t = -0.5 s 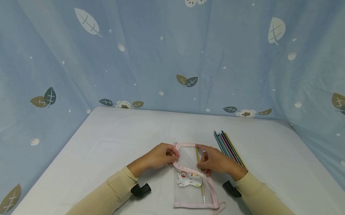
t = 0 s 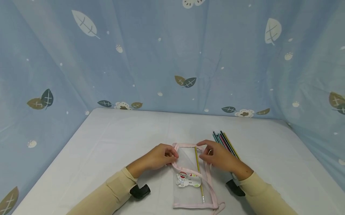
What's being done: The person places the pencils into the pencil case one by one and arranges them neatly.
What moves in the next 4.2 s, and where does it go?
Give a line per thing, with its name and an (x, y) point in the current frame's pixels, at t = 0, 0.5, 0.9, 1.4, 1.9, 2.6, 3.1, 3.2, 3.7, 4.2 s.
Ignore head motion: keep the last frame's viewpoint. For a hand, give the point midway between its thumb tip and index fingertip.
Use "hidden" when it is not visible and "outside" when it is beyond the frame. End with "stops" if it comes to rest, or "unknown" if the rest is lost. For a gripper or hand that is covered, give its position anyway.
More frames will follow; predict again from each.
yellow striped pencil: (234, 153) (234, 153) (234, 153) (234, 153) (234, 153) (238, 154) (240, 155) (240, 153) (241, 148) (241, 144)
right hand: (197, 152) (210, 140) (221, 134) (228, 135) (230, 142) (232, 146) (235, 143) (235, 141) (237, 133) (239, 127)

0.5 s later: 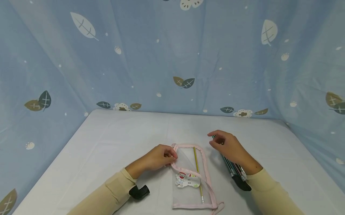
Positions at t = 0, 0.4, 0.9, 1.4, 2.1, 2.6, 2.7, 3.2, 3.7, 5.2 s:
yellow striped pencil: (234, 154) (234, 154) (234, 154) (234, 154) (236, 154) (238, 155) (238, 153) (239, 148) (239, 143) (214, 151)
right hand: (208, 141) (219, 134) (227, 135) (229, 142) (231, 146) (233, 143) (234, 141) (235, 133) (237, 127) (215, 131)

